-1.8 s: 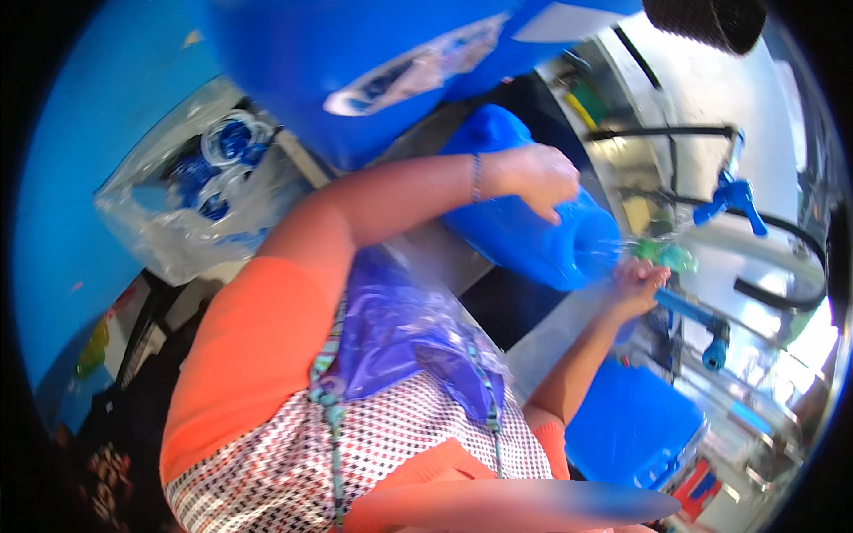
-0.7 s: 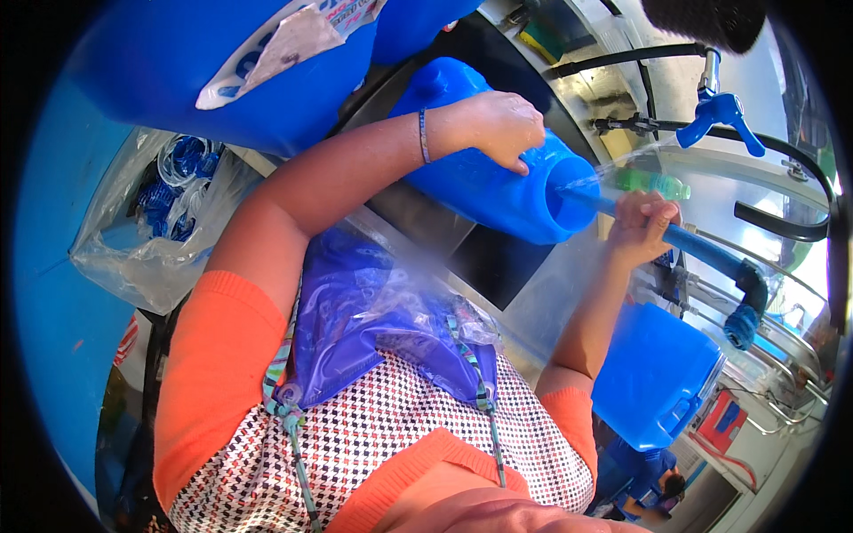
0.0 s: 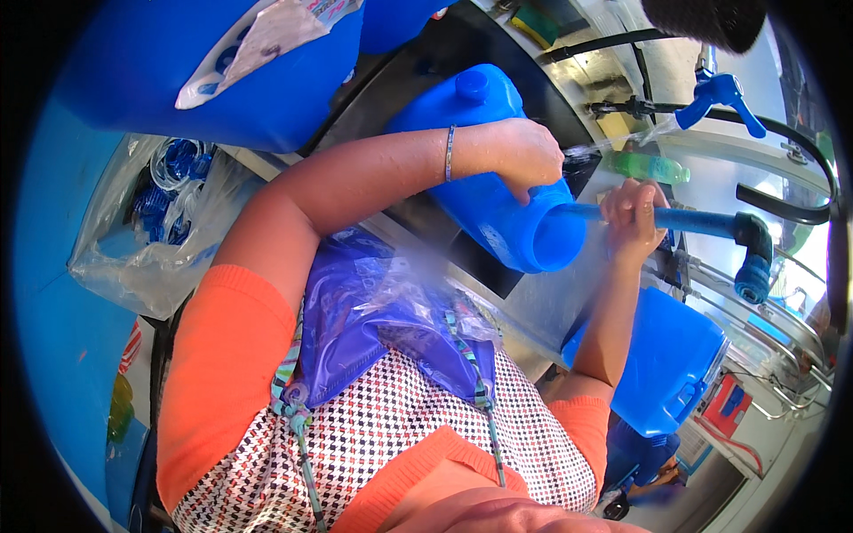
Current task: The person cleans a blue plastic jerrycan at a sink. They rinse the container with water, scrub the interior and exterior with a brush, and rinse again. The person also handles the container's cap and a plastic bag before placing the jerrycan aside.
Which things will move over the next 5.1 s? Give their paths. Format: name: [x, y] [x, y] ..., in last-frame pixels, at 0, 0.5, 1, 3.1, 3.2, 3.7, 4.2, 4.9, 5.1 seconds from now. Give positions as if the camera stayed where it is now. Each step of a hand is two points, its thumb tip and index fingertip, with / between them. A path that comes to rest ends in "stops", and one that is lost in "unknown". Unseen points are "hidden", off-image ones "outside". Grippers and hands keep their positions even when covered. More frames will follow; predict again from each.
blue plastic jerrycan: [486, 180] [484, 161] [481, 152] [470, 159] [471, 158] [475, 146] [484, 144] [464, 136] [463, 137]
long blue pipe-handled brush: [620, 213] [579, 221] [591, 200] [609, 217] [610, 217] [588, 198] [633, 199] [611, 127] [604, 111]
left hand: [522, 196]/[527, 170] [515, 166]/[513, 136] [514, 153]/[507, 122] [498, 167]/[496, 137] [497, 165]/[495, 135] [508, 149]/[505, 117] [524, 149]/[527, 123] [500, 128]/[486, 99] [500, 126]/[484, 96]
right hand: [655, 191]/[631, 207] [613, 222]/[586, 223] [625, 184]/[602, 192] [726, 298]/[693, 291] [723, 291]/[689, 285] [625, 188]/[598, 219] [655, 176]/[639, 200] [604, 96]/[589, 127] [590, 77]/[582, 113]

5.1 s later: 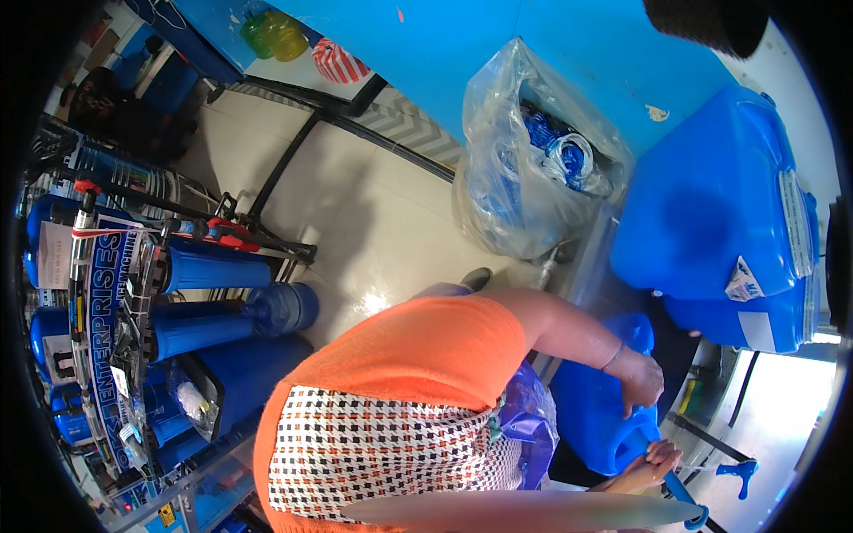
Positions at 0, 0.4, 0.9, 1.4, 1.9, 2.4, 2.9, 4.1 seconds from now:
blue plastic jerrycan: [606, 397] [605, 407] [605, 412] [606, 416] [606, 414] [612, 416] [616, 406] [628, 400]
long blue pipe-handled brush: [666, 473] [667, 480] [647, 503] [641, 507] [641, 507] [618, 529] outside [719, 388]
left hand: [624, 419]/[638, 400] [614, 422]/[627, 402] [613, 426]/[628, 406] [627, 424]/[644, 405] [634, 415]/[650, 397] [628, 428]/[649, 409] [637, 433]/[660, 420] [612, 418]/[614, 424]
right hand: [684, 454]/[660, 462] [673, 478]/[657, 485] [663, 478]/[645, 478] [672, 480]/[649, 475] [673, 484]/[656, 474] [650, 519]/[644, 508] outside [667, 410]/[670, 412]

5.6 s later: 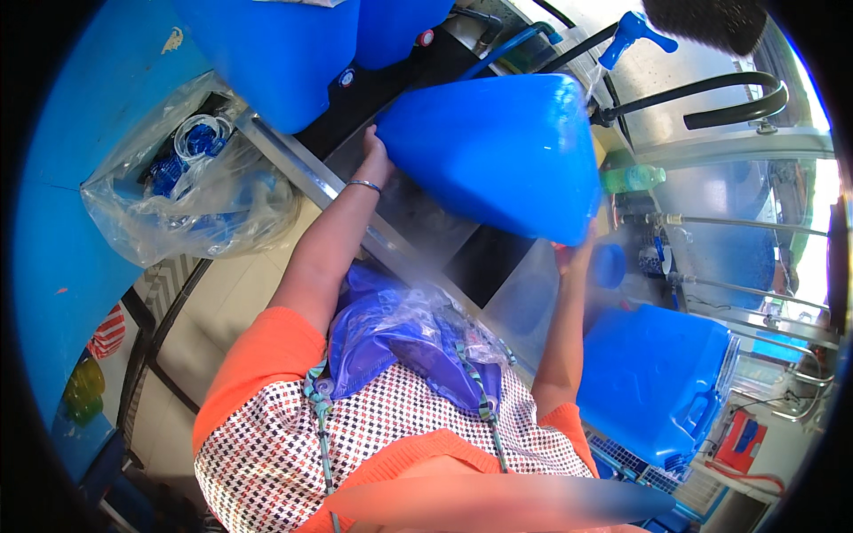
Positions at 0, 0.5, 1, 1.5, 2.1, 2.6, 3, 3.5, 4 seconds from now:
blue plastic jerrycan: [490, 149] [445, 150] [451, 145] [472, 162] [468, 147] [489, 156] [493, 158] [440, 150] [479, 173]
left hand: [375, 122]/[394, 122] [423, 109]/[413, 86] [432, 146]/[433, 103] [438, 157]/[443, 110] [433, 152]/[436, 105] [505, 152]/[508, 115] [518, 129]/[508, 85] [404, 135]/[379, 75] [479, 129]/[472, 75]
right hand: [595, 218]/[577, 208] [508, 172]/[526, 153] unknown

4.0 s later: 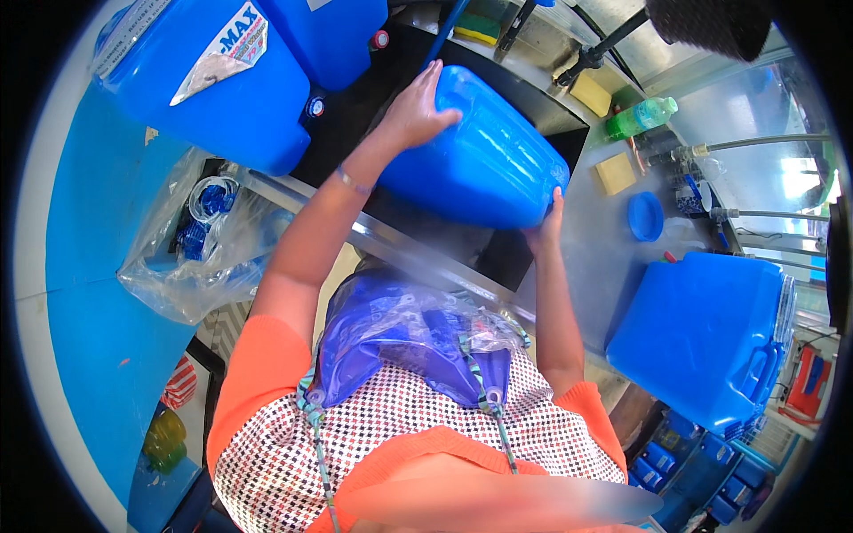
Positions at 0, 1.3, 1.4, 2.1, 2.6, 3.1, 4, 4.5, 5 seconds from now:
blue plastic jerrycan: [477, 153] [473, 140] [476, 138] [446, 125] [426, 146] [461, 146] [444, 135] [478, 139] [456, 121]
left hand: [457, 112]/[433, 61] [435, 101]/[417, 70] [453, 89]/[435, 58] [416, 81]/[381, 55] [367, 142]/[334, 112] [424, 119]/[391, 79] [393, 114]/[357, 78] [471, 103]/[440, 50] [435, 98]/[399, 56]
right hand: [559, 186]/[535, 181] [566, 152]/[536, 156] [569, 154]/[540, 158] [535, 102]/[516, 119] [512, 137]/[508, 141] [550, 173]/[529, 170] [540, 152]/[525, 155] [568, 167]/[545, 166] [497, 118]/[525, 129]

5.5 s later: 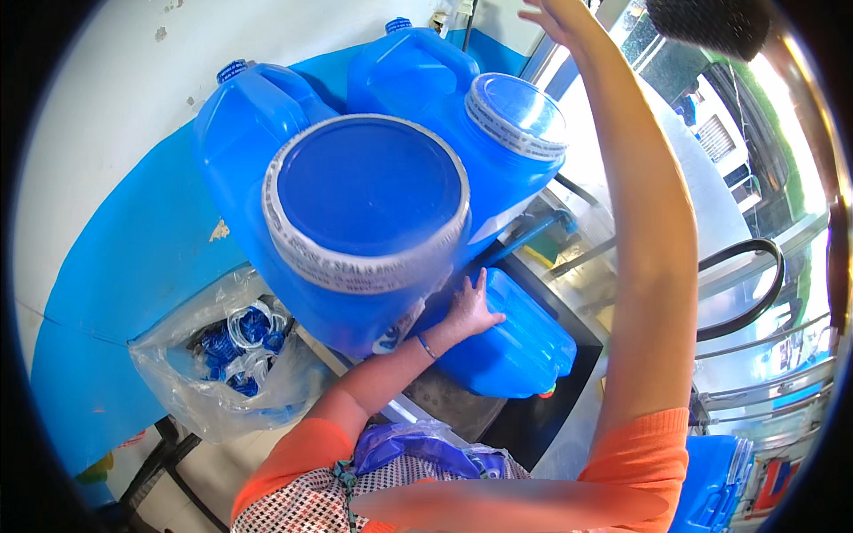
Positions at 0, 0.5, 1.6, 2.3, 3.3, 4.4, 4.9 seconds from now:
blue plastic jerrycan: [507, 340] [508, 343] [505, 348] [531, 351] [618, 389] [613, 388] [610, 388]
left hand: [501, 320]/[479, 267] [496, 321]/[476, 267] [483, 328]/[443, 277] [521, 333]/[481, 279] [618, 293]/[615, 293] [608, 274]/[610, 295] [590, 287]/[590, 306]
right hand: [526, 2]/[544, 11] [625, 108]/[652, 106] [577, 363]/[558, 361] [621, 346]/[593, 343] [612, 458]/[598, 446] [609, 460]/[594, 450] [604, 461]/[592, 449]

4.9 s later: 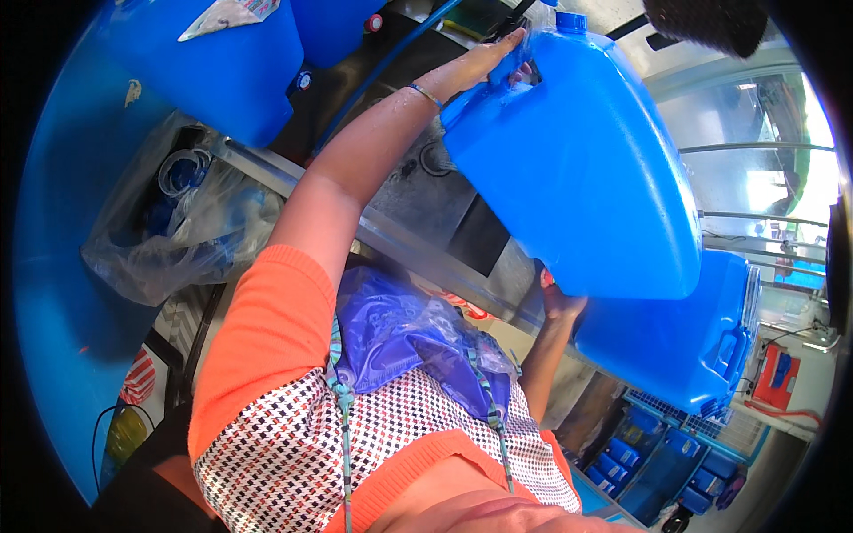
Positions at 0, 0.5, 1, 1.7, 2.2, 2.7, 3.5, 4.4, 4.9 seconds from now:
blue plastic jerrycan: [576, 163] [580, 169] [561, 147] [548, 192] [495, 148] [425, 120] [536, 203] [559, 183] [523, 191]
left hand: [517, 35]/[526, 61] [532, 38]/[541, 56] [435, 85]/[452, 90] [438, 89]/[450, 97] [385, 94]/[375, 98] [372, 165]/[363, 151] [477, 62]/[490, 45] [509, 35]/[519, 18] [440, 151]/[444, 132]
right hand: [588, 270]/[572, 253] [586, 275]/[572, 257] [654, 258]/[649, 239] [668, 245]/[664, 225] [653, 191]/[648, 173] [504, 135]/[517, 113] [574, 315]/[567, 306] [579, 297]/[583, 297] [594, 218]/[613, 225]

